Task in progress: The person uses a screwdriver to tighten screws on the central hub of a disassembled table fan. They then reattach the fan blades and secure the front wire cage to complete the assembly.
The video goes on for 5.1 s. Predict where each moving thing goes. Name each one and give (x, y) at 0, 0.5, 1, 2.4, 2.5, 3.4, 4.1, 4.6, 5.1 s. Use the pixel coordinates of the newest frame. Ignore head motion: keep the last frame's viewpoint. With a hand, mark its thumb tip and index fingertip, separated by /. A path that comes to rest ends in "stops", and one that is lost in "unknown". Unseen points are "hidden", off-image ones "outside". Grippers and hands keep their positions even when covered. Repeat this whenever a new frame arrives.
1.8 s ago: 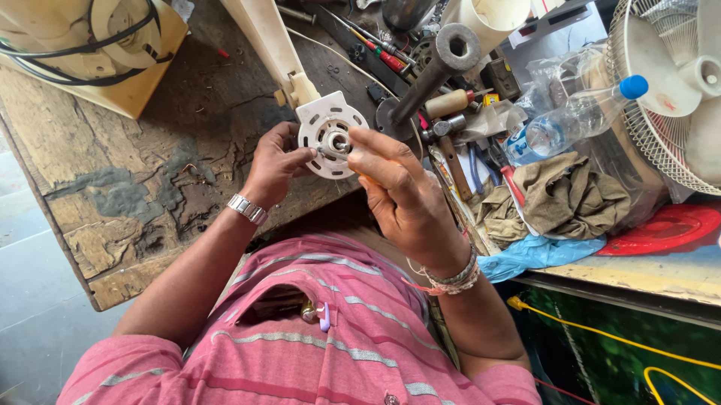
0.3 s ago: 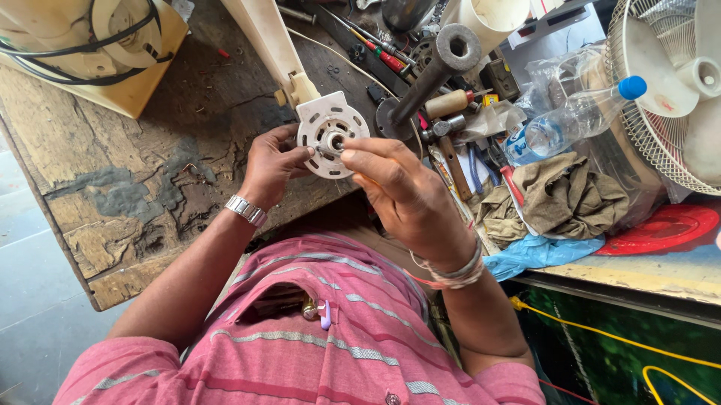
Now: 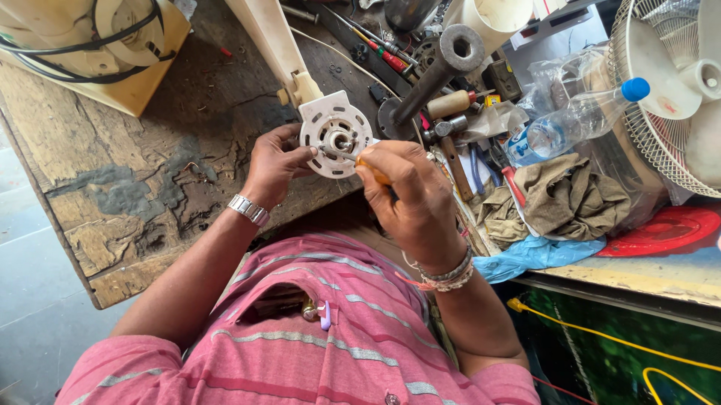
orange-handled screwdriver: (366, 168) (363, 164) (372, 164) (369, 165) (369, 170) (383, 166) stops
left hand: (313, 150)/(313, 127) (314, 149)/(312, 127) (315, 148)/(314, 130) (315, 150)/(314, 134) (315, 150)/(313, 133) (315, 151)/(314, 135) (314, 152)/(312, 137) stops
right hand: (357, 169)/(370, 153) (349, 175)/(356, 155) (369, 174)/(378, 155) (354, 176)/(373, 148) (366, 184)/(369, 164) (384, 181)/(406, 156) (386, 180)/(410, 156) (385, 182)/(408, 157) (383, 184)/(404, 160)

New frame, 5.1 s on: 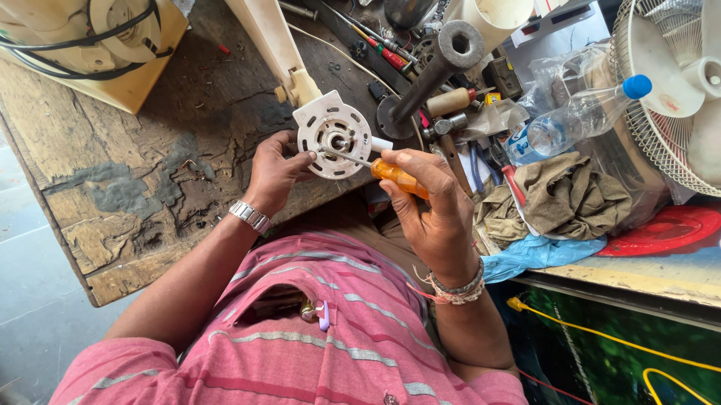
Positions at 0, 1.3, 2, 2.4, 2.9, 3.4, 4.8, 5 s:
orange-handled screwdriver: (382, 169) (380, 171) (377, 168) (378, 171) (377, 156) (380, 146) (372, 157) (372, 150)
right hand: (382, 182)/(403, 158) (383, 184)/(403, 158) (378, 182)/(396, 156) (379, 183)/(398, 158) (374, 163)/(404, 125) (381, 150)/(414, 111) (357, 170)/(388, 126) (368, 161)/(385, 121)

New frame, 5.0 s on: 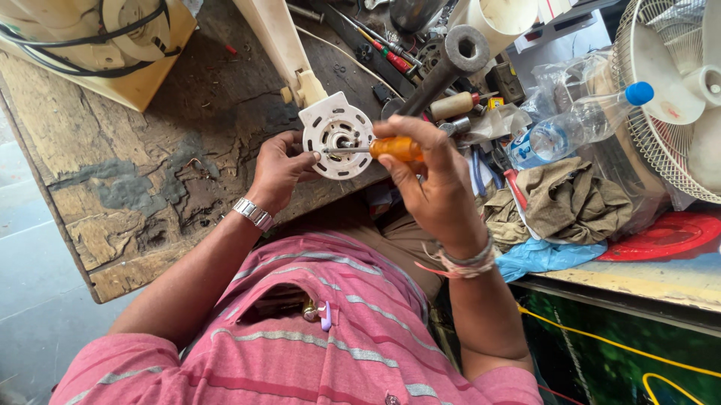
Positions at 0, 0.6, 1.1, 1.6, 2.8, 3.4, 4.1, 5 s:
orange-handled screwdriver: (381, 149) (390, 144) (429, 148) (416, 145) (406, 130) (398, 131) (414, 129) (424, 143)
right hand: (377, 159)/(395, 119) (397, 152)/(425, 112) (434, 157)/(465, 129) (419, 155)/(447, 125) (394, 134)/(409, 120) (399, 134)/(412, 118) (422, 121)/(455, 125) (429, 152)/(465, 119)

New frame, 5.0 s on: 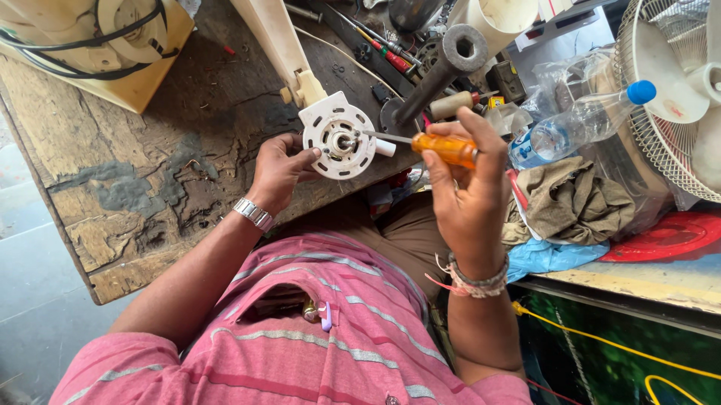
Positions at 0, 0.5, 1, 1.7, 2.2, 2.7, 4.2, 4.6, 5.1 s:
orange-handled screwdriver: (422, 143) (400, 168) (394, 159) (396, 151) (394, 147) (385, 147) (375, 143) (378, 137) (372, 145)
right hand: (428, 152)/(463, 119) (406, 180)/(441, 141) (401, 168)/(435, 128) (404, 150)/(443, 112) (400, 148)/(419, 124) (395, 159)/(395, 131) (375, 150)/(394, 109) (378, 150)/(382, 120) (380, 161)/(381, 132)

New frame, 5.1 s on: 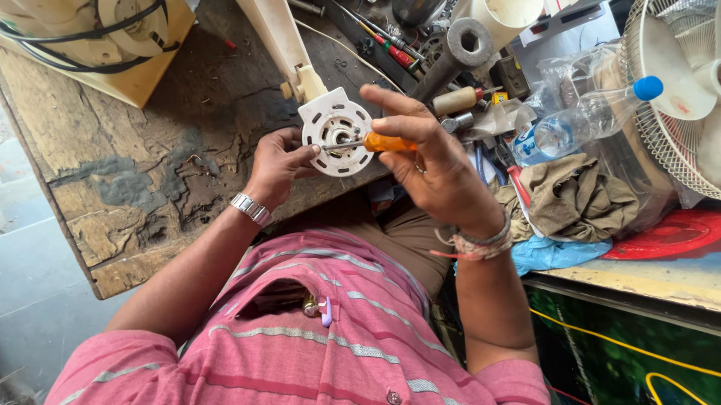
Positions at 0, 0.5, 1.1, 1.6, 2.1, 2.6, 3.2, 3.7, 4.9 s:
right hand: (382, 158)/(384, 128) (378, 162)/(385, 135) (383, 159)/(389, 134) (366, 155)/(391, 116) (386, 154)/(394, 124) (363, 147)/(379, 110) (362, 149)/(376, 115) (368, 138)/(396, 106) (358, 156)/(372, 126)

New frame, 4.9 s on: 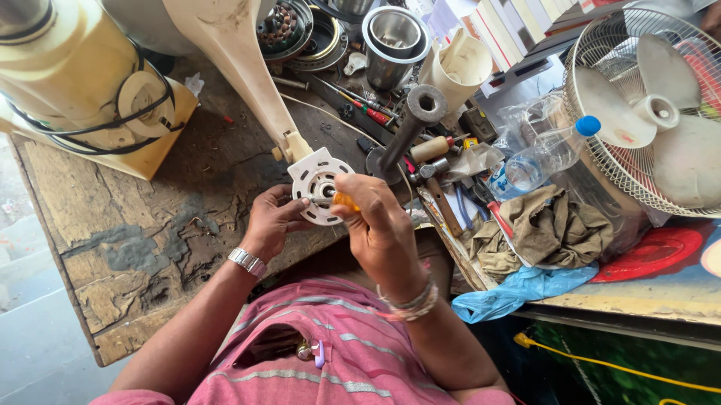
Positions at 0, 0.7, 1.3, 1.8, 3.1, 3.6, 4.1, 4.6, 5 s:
orange-handled screwdriver: (341, 199) (428, 207) (447, 222) (437, 224) (432, 203) (399, 205) (383, 207) (349, 215) (368, 210)
table fan motor head with white slotted cover: (323, 191) (338, 189) (357, 172) (352, 173) (351, 184) (340, 193) (338, 194) (329, 199) (331, 202)
left hand: (305, 199)/(306, 191) (323, 195)/(322, 192) (348, 192)/(355, 175) (311, 195)/(309, 196) (340, 188)/(310, 157) (319, 193)/(300, 159) (318, 193)/(299, 158) (322, 194)/(304, 170) (324, 194)/(304, 168)
right hand: (335, 206)/(342, 181) (444, 219)/(479, 193) (458, 229)/(489, 209) (445, 232)/(473, 210) (446, 210)/(485, 188) (411, 213)/(443, 185) (393, 220)/(402, 204) (384, 246)/(364, 254) (390, 216)/(358, 198)

